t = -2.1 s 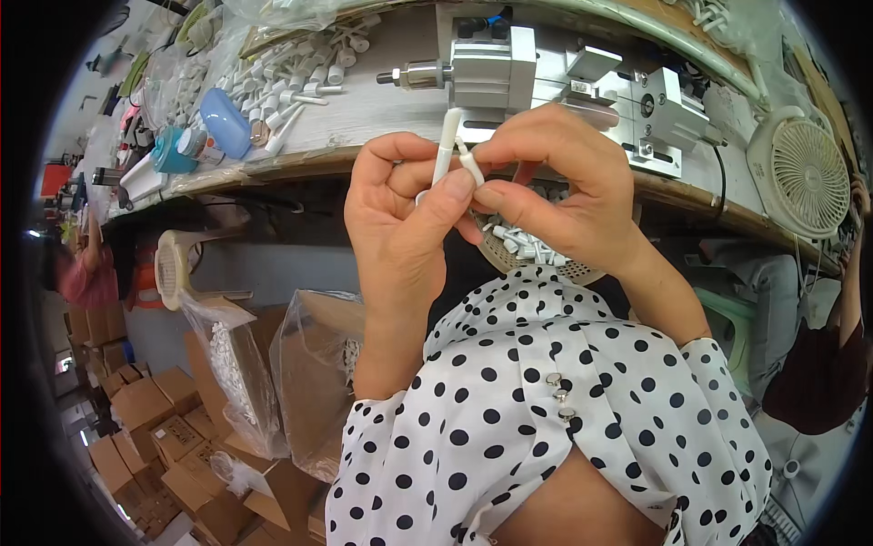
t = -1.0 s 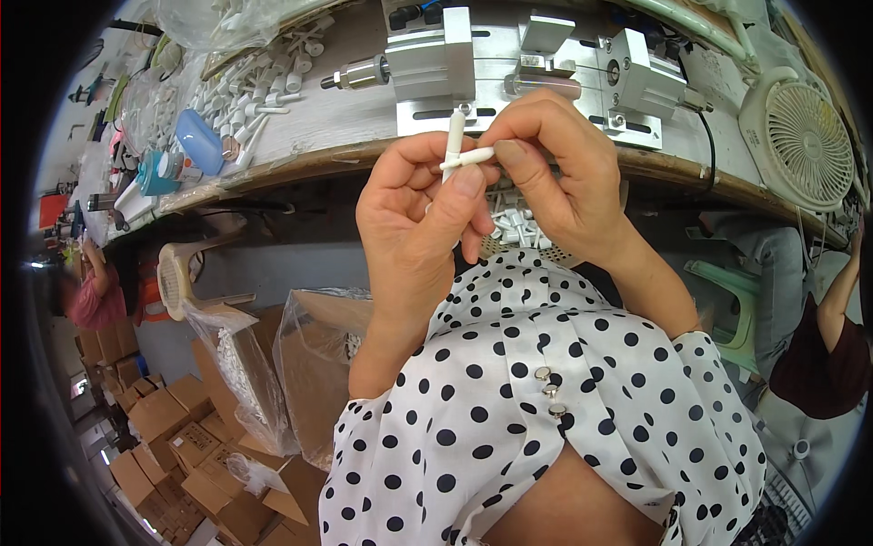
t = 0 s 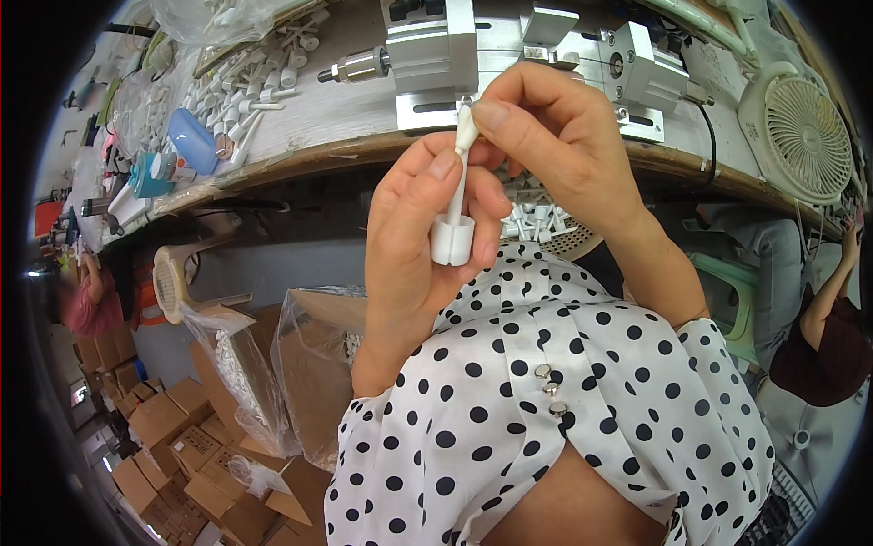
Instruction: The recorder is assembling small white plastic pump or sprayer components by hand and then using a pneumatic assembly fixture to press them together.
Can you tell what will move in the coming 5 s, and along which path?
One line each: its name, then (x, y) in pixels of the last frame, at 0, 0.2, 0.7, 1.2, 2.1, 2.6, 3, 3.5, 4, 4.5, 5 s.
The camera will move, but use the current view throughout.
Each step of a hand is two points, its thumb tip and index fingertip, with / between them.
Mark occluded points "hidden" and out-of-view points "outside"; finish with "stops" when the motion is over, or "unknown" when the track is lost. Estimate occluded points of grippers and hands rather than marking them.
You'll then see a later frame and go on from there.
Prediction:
bunch of white plastic stemmed caps: (456, 202) (453, 206) (433, 174) (258, 131) hidden hidden hidden hidden hidden hidden hidden
white plastic stemmed cap: hidden hidden hidden hidden (603, 74) (542, 53) (560, 150) hidden hidden hidden hidden
white plastic stemmed cap: hidden hidden hidden hidden hidden (437, 5) (535, 62) (540, 52) hidden hidden hidden
white plastic stemmed cap: hidden hidden hidden hidden hidden hidden hidden (668, 12) (546, 48) (558, 104) hidden
white plastic stemmed cap: hidden hidden hidden hidden hidden hidden hidden hidden hidden outside (544, 52)
left hand: (431, 148)/(479, 148) (426, 152)/(474, 156) (420, 142)/(445, 135) (259, 140)/(252, 132) outside (435, 15)/outside (539, 120)/(543, 81) (556, 111)/(560, 77) outside outside (552, 111)/(561, 82)
right hand: (478, 107)/(474, 123) (476, 113)/(473, 133) (473, 112)/(462, 116) outside (605, 90)/(609, 72) (552, 116)/(551, 100) outside (665, 32)/(669, 5) (556, 107)/(561, 102) outside outside

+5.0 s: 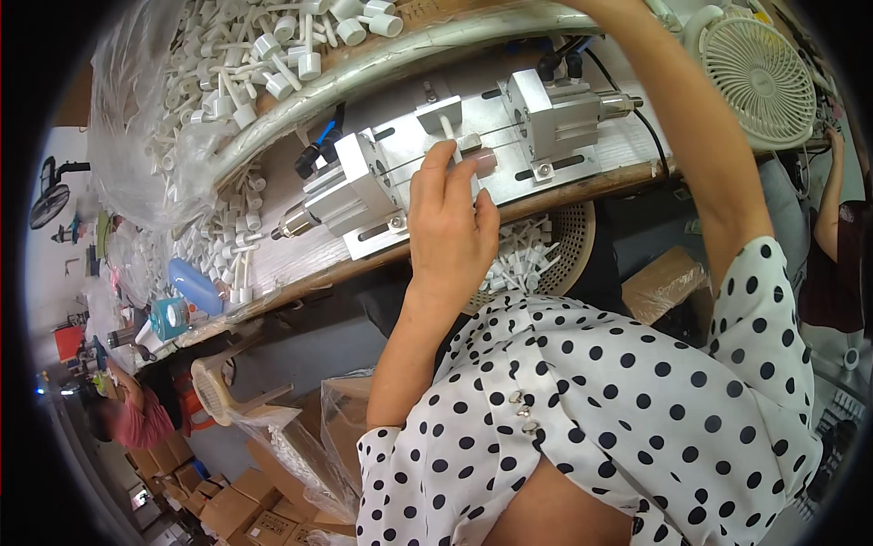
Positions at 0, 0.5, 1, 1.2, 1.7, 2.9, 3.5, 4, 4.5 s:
white plastic stemmed cap: hidden outside (453, 149) (442, 140) hidden hidden hidden hidden hidden
white plastic stemmed cap: hidden hidden hidden (298, 92) (440, 139) hidden hidden hidden hidden
white plastic stemmed cap: hidden hidden hidden hidden (457, 14) (462, 190) hidden hidden hidden
white plastic stemmed cap: hidden hidden hidden hidden hidden (436, 177) (445, 137) hidden hidden
white plastic stemmed cap: hidden hidden hidden hidden hidden hidden outside (458, 149) (459, 161)
left hand: (477, 192)/(475, 162) (479, 190)/(472, 160) (316, 52)/(308, 38) (311, 88)/(301, 73) (473, 189)/(466, 166) (444, 191)/(432, 161) (489, 187)/(476, 162) (352, 1)/outside (382, 154)/(370, 134)
right hand: outside outside (475, 194)/(478, 180) (474, 202)/(466, 185) (473, 26)/(444, 15) (421, 8)/outside outside (480, 210)/(485, 180) (453, 170)/(446, 140)

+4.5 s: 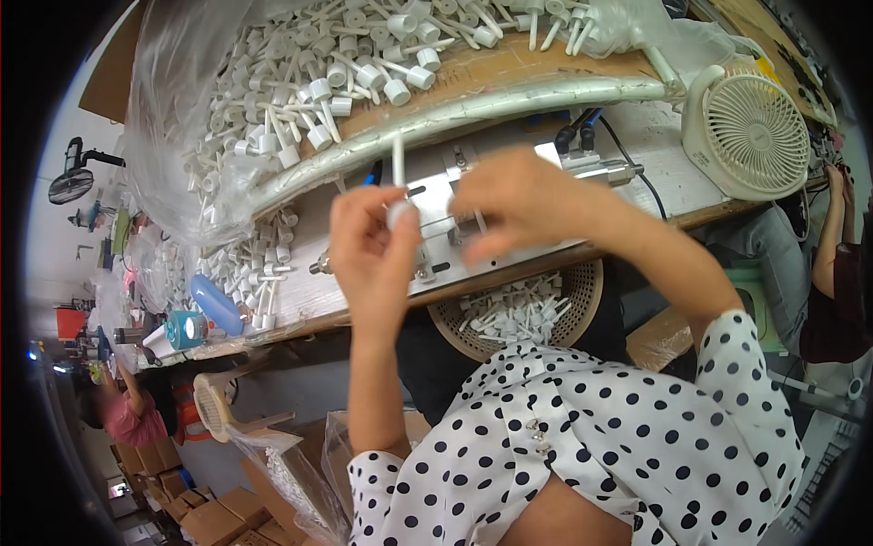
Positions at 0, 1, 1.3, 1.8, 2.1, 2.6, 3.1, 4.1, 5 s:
white plastic stemmed cap: (401, 198) (499, 297) hidden hidden hidden hidden hidden hidden hidden
white plastic stemmed cap: hidden (476, 233) (467, 193) (481, 238) hidden hidden hidden hidden hidden
white plastic stemmed cap: hidden hidden (398, 91) (398, 260) (447, 258) (471, 195) (493, 273) hidden hidden
white plastic stemmed cap: hidden hidden hidden hidden (384, 81) (506, 152) (479, 221) hidden hidden
white plastic stemmed cap: hidden hidden hidden hidden hidden hidden hidden (455, 41) (469, 193)
left hand: (411, 208)/(401, 188) (424, 56)/(395, 54) (411, 89)/(401, 87) (410, 275)/(394, 252) (466, 278)/(451, 258) (500, 241)/(493, 222) (409, 47)/(399, 31) (501, 235)/(488, 222) (438, 60)/(437, 50)
right hand: (473, 226)/(468, 198) (503, 261)/(498, 247) (489, 246)/(494, 240) (493, 247)/(483, 224) (378, 83)/(371, 72) (511, 174)/(503, 143) (497, 251)/(495, 234) (458, 64)/(454, 40) (485, 254)/(488, 235)

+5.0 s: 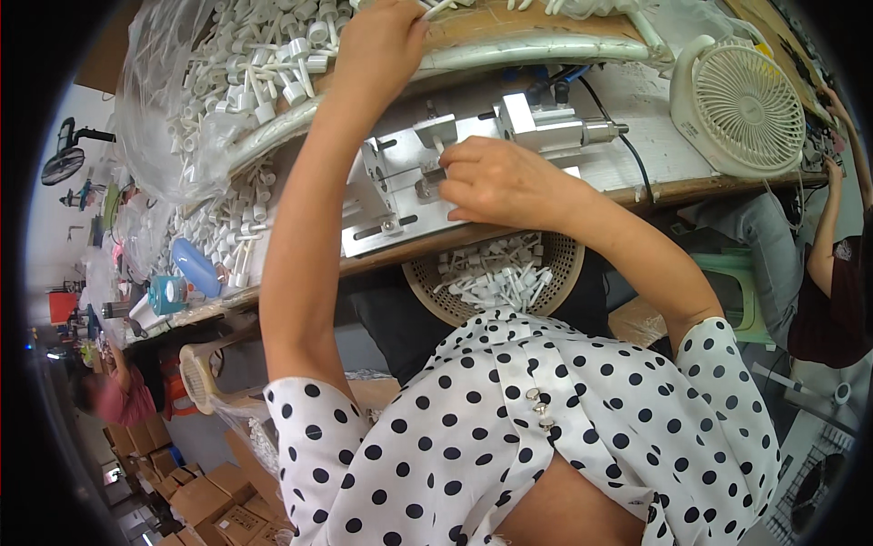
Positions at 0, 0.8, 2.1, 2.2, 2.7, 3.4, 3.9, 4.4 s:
white plastic stemmed cap: (434, 11) (442, 151) hidden hidden hidden hidden hidden hidden
white plastic stemmed cap: hidden (395, 44) (462, 210) (462, 210) hidden hidden hidden hidden
white plastic stemmed cap: hidden hidden (380, 128) (394, 152) (439, 153) hidden hidden hidden
white plastic stemmed cap: hidden hidden (396, 53) (405, 40) (499, 30) (441, 153) (482, 250) hidden
white plastic stemmed cap: hidden hidden hidden hidden hidden (387, 40) (444, 174) (452, 195)
left hand: (417, 25)/(417, 16) (467, 203)/(460, 175) (385, 144)/(381, 125) (405, 178)/(400, 154) (469, 201)/(461, 180) (407, 34)/(384, 27) (464, 202)/(453, 186) (449, 144)/(436, 127)
right hand: (457, 215)/(460, 194) (428, 47)/(423, 51) (407, 49)/(394, 38) (411, 36)/(401, 30) (495, 38)/(478, 18) (462, 214)/(453, 193) (420, 17)/(418, 3) (503, 160)/(495, 131)

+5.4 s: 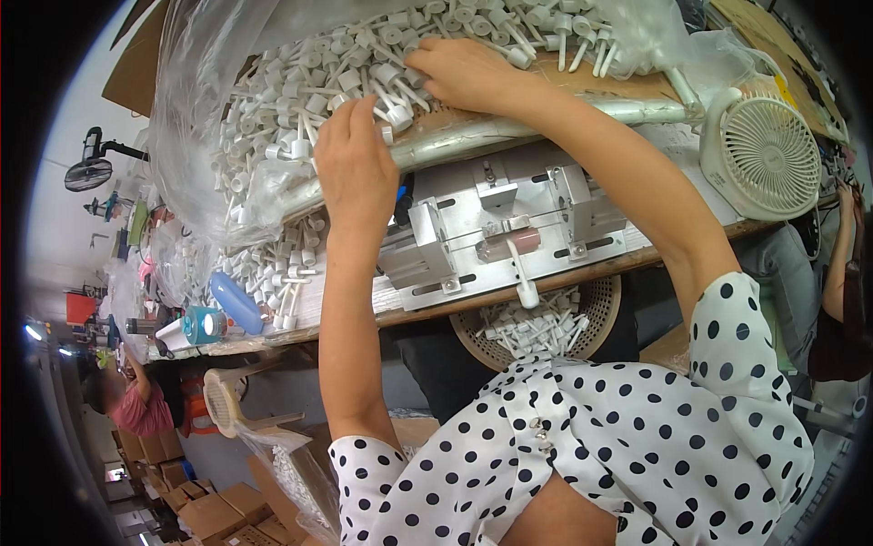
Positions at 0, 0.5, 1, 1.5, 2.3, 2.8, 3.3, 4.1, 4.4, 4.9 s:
white plastic stemmed cap: hidden (514, 155) (494, 216) hidden hidden hidden hidden hidden hidden hidden
white plastic stemmed cap: hidden (329, 160) (374, 221) (500, 257) (519, 278) hidden hidden hidden hidden hidden
white plastic stemmed cap: hidden hidden hidden (408, 82) (536, 242) (506, 258) (522, 319) hidden hidden hidden
white plastic stemmed cap: hidden hidden hidden hidden (379, 135) (362, 152) (495, 216) (514, 288) hidden hidden
white plastic stemmed cap: hidden hidden hidden hidden hidden hidden (398, 87) (504, 235) (498, 215) (506, 292)
white plastic stemmed cap: hidden hidden hidden hidden hidden hidden hidden (386, 85) (409, 84) (472, 199)
left hand: (373, 130)/(371, 98) (311, 147)/(323, 138) (357, 229)/(357, 200) (511, 273)/(501, 247) (406, 128)/(377, 125) (368, 156)/(356, 142) (504, 268)/(512, 241) (389, 92)/(399, 73) (398, 86)/(394, 76) (470, 230)/(459, 210)
right hand: (422, 78)/(412, 68) (525, 172)/(515, 153) (518, 262)/(522, 252) (422, 83)/(411, 70) (542, 239)/(540, 224) (517, 259)/(514, 249) (409, 99)/(398, 89) (528, 272)/(516, 252) (517, 260)/(519, 250) (422, 83)/(418, 67)

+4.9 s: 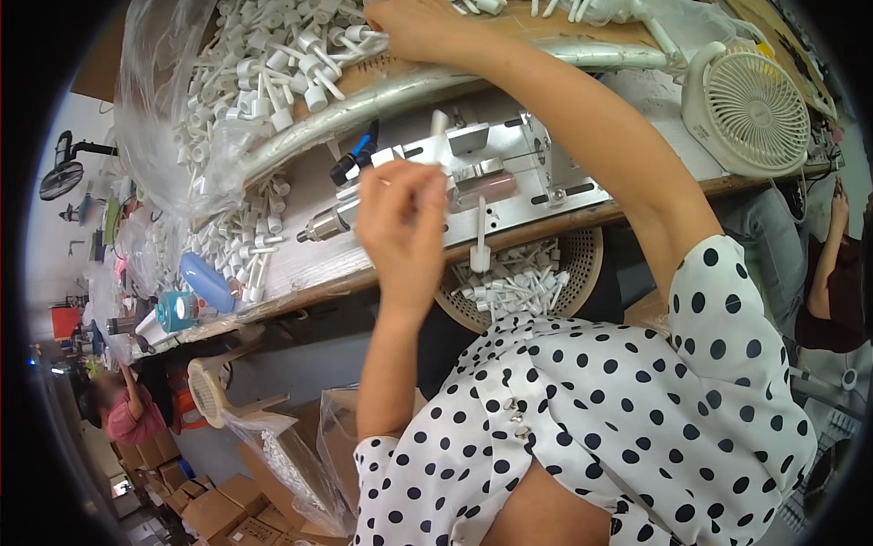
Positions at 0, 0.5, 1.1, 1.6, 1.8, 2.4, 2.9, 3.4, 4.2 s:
white plastic stemmed cap: (439, 147) (470, 159) hidden hidden hidden hidden hidden hidden hidden
white plastic stemmed cap: hidden hidden (474, 167) (485, 202) (485, 202) hidden hidden hidden hidden
white plastic stemmed cap: hidden hidden hidden (333, 99) (453, 166) (466, 165) (488, 209) hidden hidden
white plastic stemmed cap: hidden hidden hidden hidden hidden hidden (488, 28) (527, 130) (472, 191)
left hand: (438, 179)/(426, 159) (500, 208)/(490, 185) (297, 82)/(314, 66) (337, 104)/(332, 90) (460, 194)/(444, 175) (499, 211)/(489, 187) (438, 150)/(441, 127) (327, 52)/(338, 46) (406, 161)/(405, 141)
right hand: (387, 40)/(383, 25) (456, 48)/(448, 44) (488, 228)/(489, 203) (445, 125)/(441, 108) (416, 6)/outside (447, 20)/(454, 12) (509, 34)/(514, 27) (542, 151)/(554, 131) (480, 183)/(480, 157)

